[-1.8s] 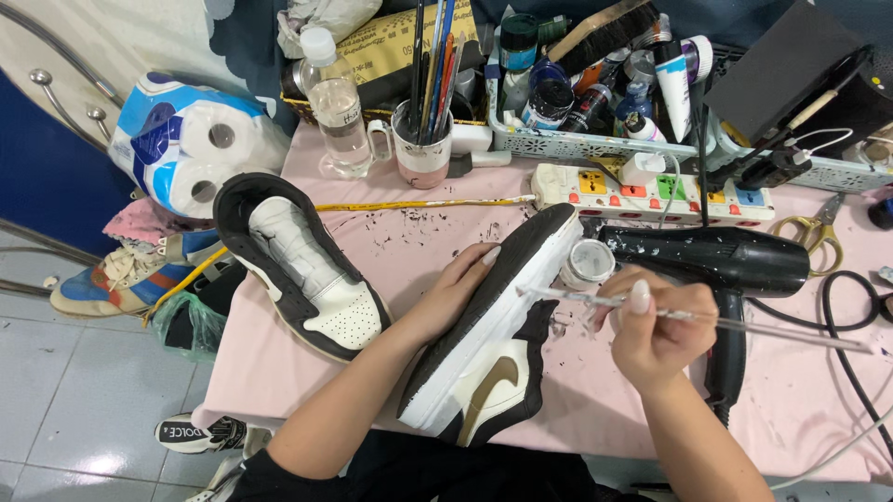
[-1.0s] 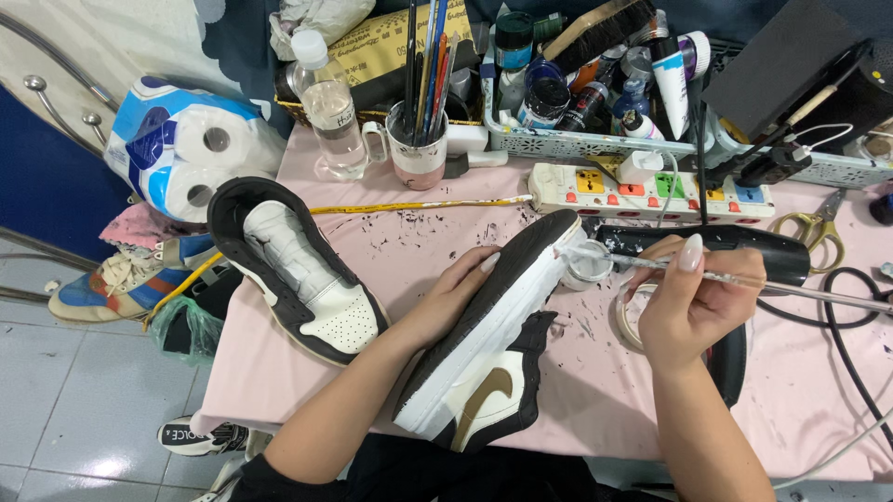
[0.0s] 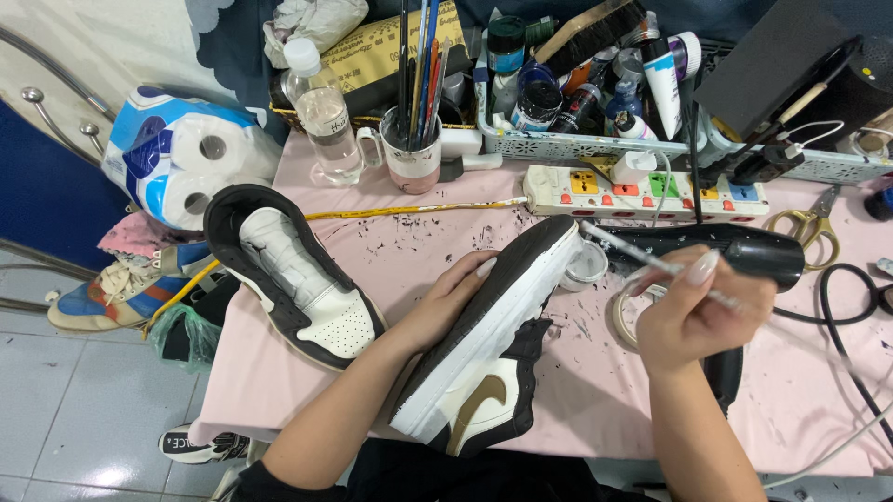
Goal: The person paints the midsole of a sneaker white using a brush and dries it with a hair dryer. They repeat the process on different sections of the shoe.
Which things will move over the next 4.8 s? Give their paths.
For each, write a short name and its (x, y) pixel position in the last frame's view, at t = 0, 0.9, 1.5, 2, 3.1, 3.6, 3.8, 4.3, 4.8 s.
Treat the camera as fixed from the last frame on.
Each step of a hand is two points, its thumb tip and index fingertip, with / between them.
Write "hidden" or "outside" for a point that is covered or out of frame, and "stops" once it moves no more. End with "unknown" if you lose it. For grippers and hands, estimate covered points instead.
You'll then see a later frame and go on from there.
black and white sneaker with brown swoosh: (484, 343) (482, 343) (483, 343) (484, 340) (475, 328) stops
long clear-handled paintbrush: (726, 300) (739, 275) (743, 270) (748, 290) (585, 356) stops
black hair dryer: (726, 250) (726, 250) (726, 250) (726, 250) (726, 250) (783, 262) (827, 237) (697, 295) (675, 311)
left hand: (482, 275)/(499, 258) (481, 275)/(499, 259) (483, 275)/(500, 260) (482, 271)/(497, 258) (462, 254)/(470, 245) (463, 252)/(474, 254) (463, 254)/(474, 255) (468, 252)/(478, 260) (464, 255)/(478, 250)
right hand: (699, 266)/(712, 275) (715, 246)/(714, 264) (726, 239)/(719, 260) (756, 272)/(754, 278) (691, 327)/(723, 316) (744, 323)/(754, 317) (776, 318)/(815, 292) (715, 320)/(756, 288) (745, 312)/(752, 321)

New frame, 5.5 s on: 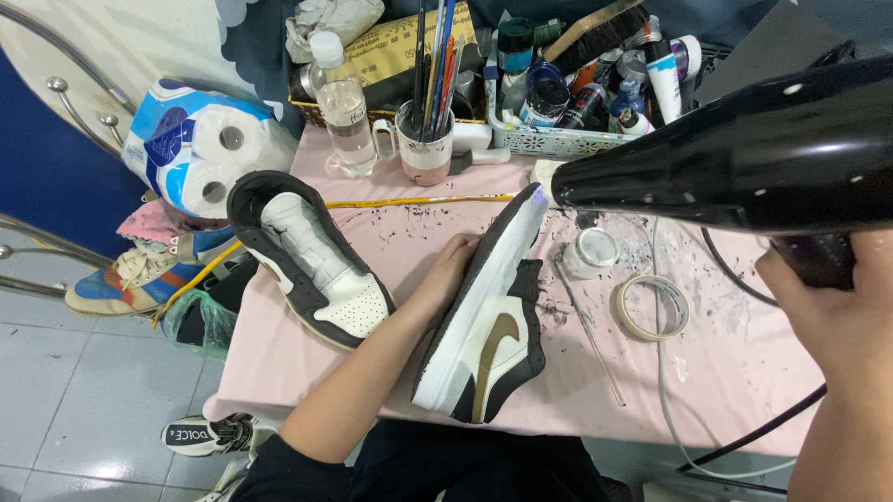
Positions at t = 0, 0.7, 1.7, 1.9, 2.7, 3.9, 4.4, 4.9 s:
black and white sneaker with brown swoosh: (484, 311) (483, 312) (486, 317) (484, 314) (486, 314) (484, 307) (494, 291) (481, 244)
black hair dryer: (774, 156) (746, 194) (782, 171) (760, 188) (789, 167) (826, 161) (742, 246) (727, 254)
left hand: (473, 244)/(491, 244) (479, 244)/(492, 242) (484, 246)/(498, 240) (480, 248)/(495, 239) (482, 247)/(496, 239) (472, 242)/(493, 246) (468, 235)/(475, 229) (414, 234)/(408, 199)
right hand: (755, 248)/(786, 218) (720, 268)/(750, 235) (772, 266)/(809, 247) (750, 279)/(779, 252) (774, 262)/(804, 242) (789, 243)/(807, 252) (743, 296)/(794, 284) (564, 297)/(552, 295)

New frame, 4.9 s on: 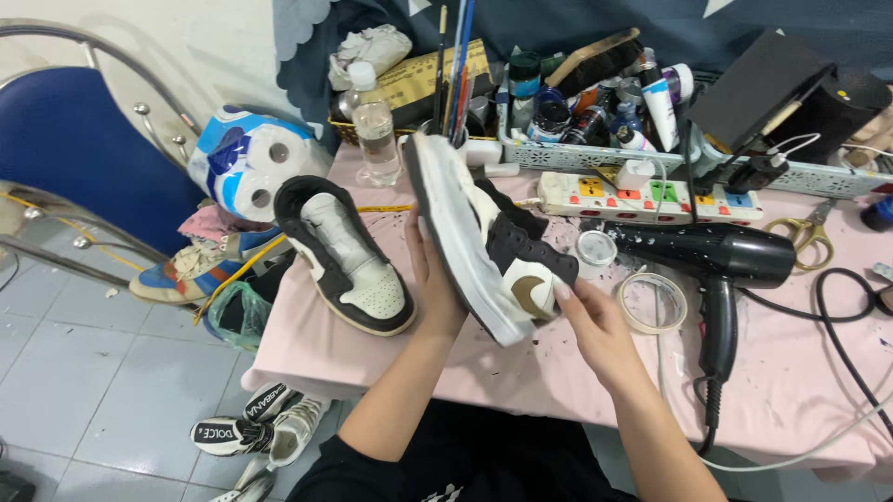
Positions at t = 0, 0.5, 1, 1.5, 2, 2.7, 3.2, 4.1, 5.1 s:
black and white sneaker with brown swoosh: (486, 244) (484, 256) (504, 254) (507, 306) (494, 309) (494, 302) (489, 300) (493, 262) (481, 258)
left hand: (427, 231)/(424, 204) (447, 281)/(411, 260) (459, 340)/(439, 282) (484, 288)/(477, 246) (472, 277)/(455, 234) (469, 299)/(453, 271) (463, 311)/(444, 283) (477, 239)/(449, 221) (488, 226)/(465, 211)
right hand: (560, 294)/(550, 293) (530, 177)/(519, 172) (533, 122)/(534, 155) (496, 206)/(506, 229) (465, 229)/(480, 229) (536, 265)/(535, 235) (519, 317)/(510, 292) (576, 188)/(569, 181) (608, 215)/(613, 206)

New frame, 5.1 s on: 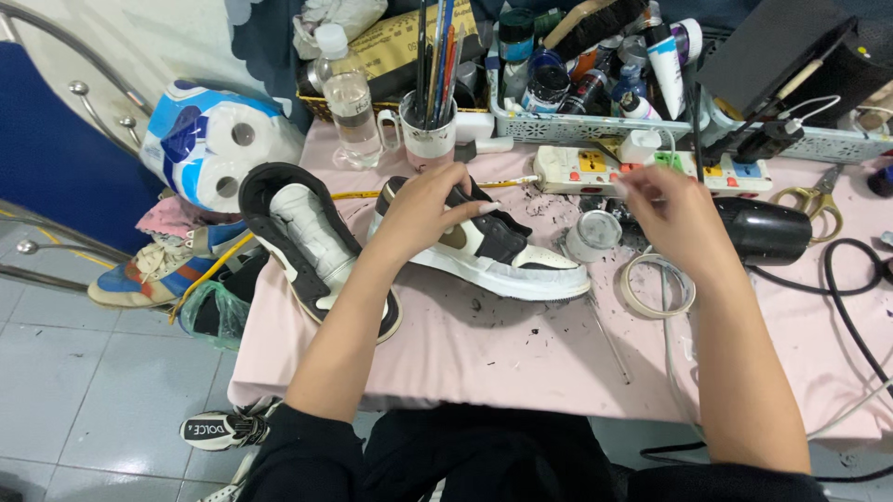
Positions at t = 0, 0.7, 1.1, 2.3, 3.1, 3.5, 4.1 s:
black and white sneaker with brown swoosh: (481, 245) (484, 235) (479, 213) stops
long clear-handled paintbrush: (604, 328) (617, 332) (689, 239) (665, 205) (699, 207) (651, 212) (652, 218)
left hand: (488, 209)/(461, 193) (486, 188)/(459, 177) (478, 178)/(451, 166) (476, 193)/(448, 173) (479, 188)/(451, 167) (474, 177)/(462, 162) (474, 183)/(469, 170)
right hand: (621, 192)/(626, 181) (603, 329)/(610, 304) (694, 266)/(686, 249) (626, 227)/(635, 225) (683, 218)/(683, 233) (621, 234)/(631, 236) (610, 240)/(616, 239)

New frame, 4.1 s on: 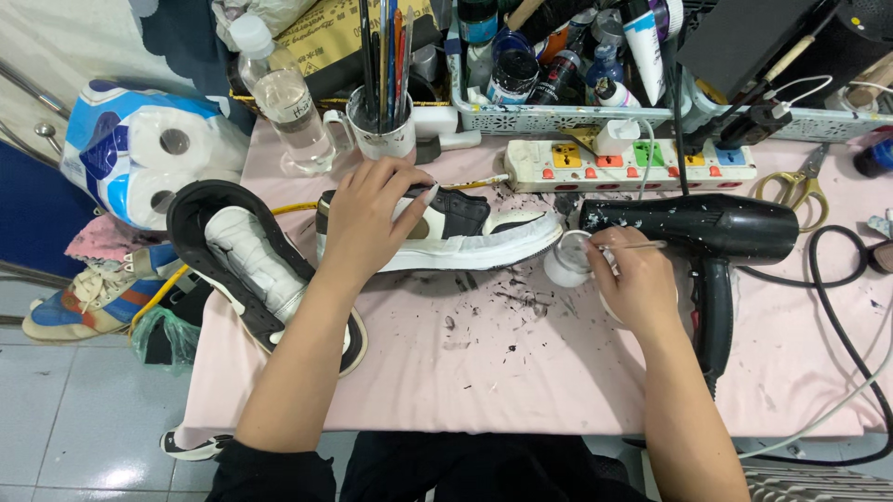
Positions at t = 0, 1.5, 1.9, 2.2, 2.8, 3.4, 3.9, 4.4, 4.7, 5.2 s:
long clear-handled paintbrush: (628, 247) (666, 236) (690, 271) (628, 277) (648, 300) (595, 311) (574, 314) (590, 312) (541, 322) (502, 318)
left hand: (431, 197)/(424, 183) (430, 197)/(423, 183) (428, 196)/(421, 182) (428, 198)/(421, 183) (429, 196)/(420, 184) (430, 197)/(421, 184) (430, 198)/(421, 184) (430, 196)/(421, 183) (434, 205)/(423, 181) (433, 206)/(395, 155)
right hand: (589, 247)/(595, 246) (629, 233)/(637, 254) (646, 261)/(659, 260) (567, 268)/(588, 263) (580, 273)/(602, 271) (535, 289)/(555, 285) (527, 292)/(542, 287) (532, 283)/(548, 282) (495, 299)/(509, 296) (466, 292)/(475, 289)

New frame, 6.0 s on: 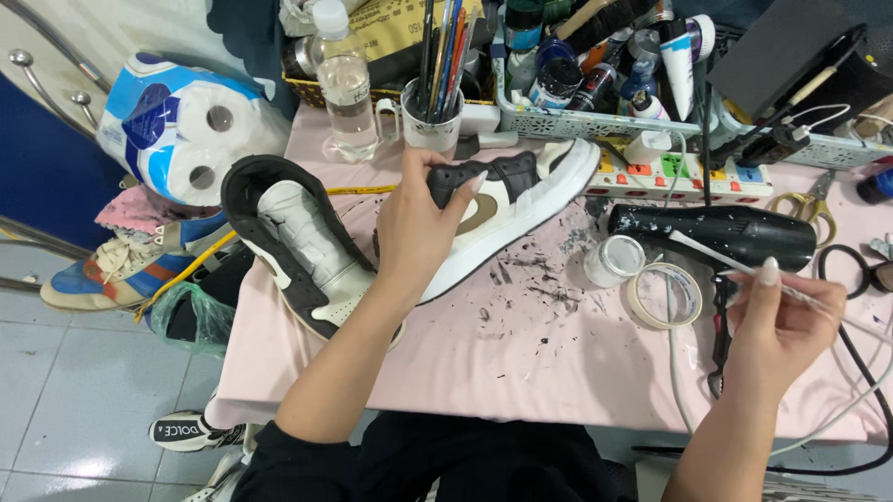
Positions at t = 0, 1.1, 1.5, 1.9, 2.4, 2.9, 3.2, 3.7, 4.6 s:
long clear-handled paintbrush: (781, 286) (681, 247) (689, 249) (744, 250) (721, 254) (764, 274) (735, 300) (752, 281) (702, 276)
left hand: (478, 182)/(436, 166) (458, 200)/(451, 164) (462, 195)/(473, 164) (485, 189)/(480, 176) (503, 199)/(486, 187) (509, 206)/(496, 194) (508, 201)/(494, 187) (510, 196)/(499, 184) (505, 180)/(496, 171)
right hand: (766, 279)/(780, 293) (650, 258)/(659, 256) (647, 252)/(660, 251) (694, 237)/(702, 248) (710, 238)/(713, 260) (755, 249)/(744, 270) (736, 290)/(718, 289) (723, 264)/(716, 274) (643, 256)/(652, 254)

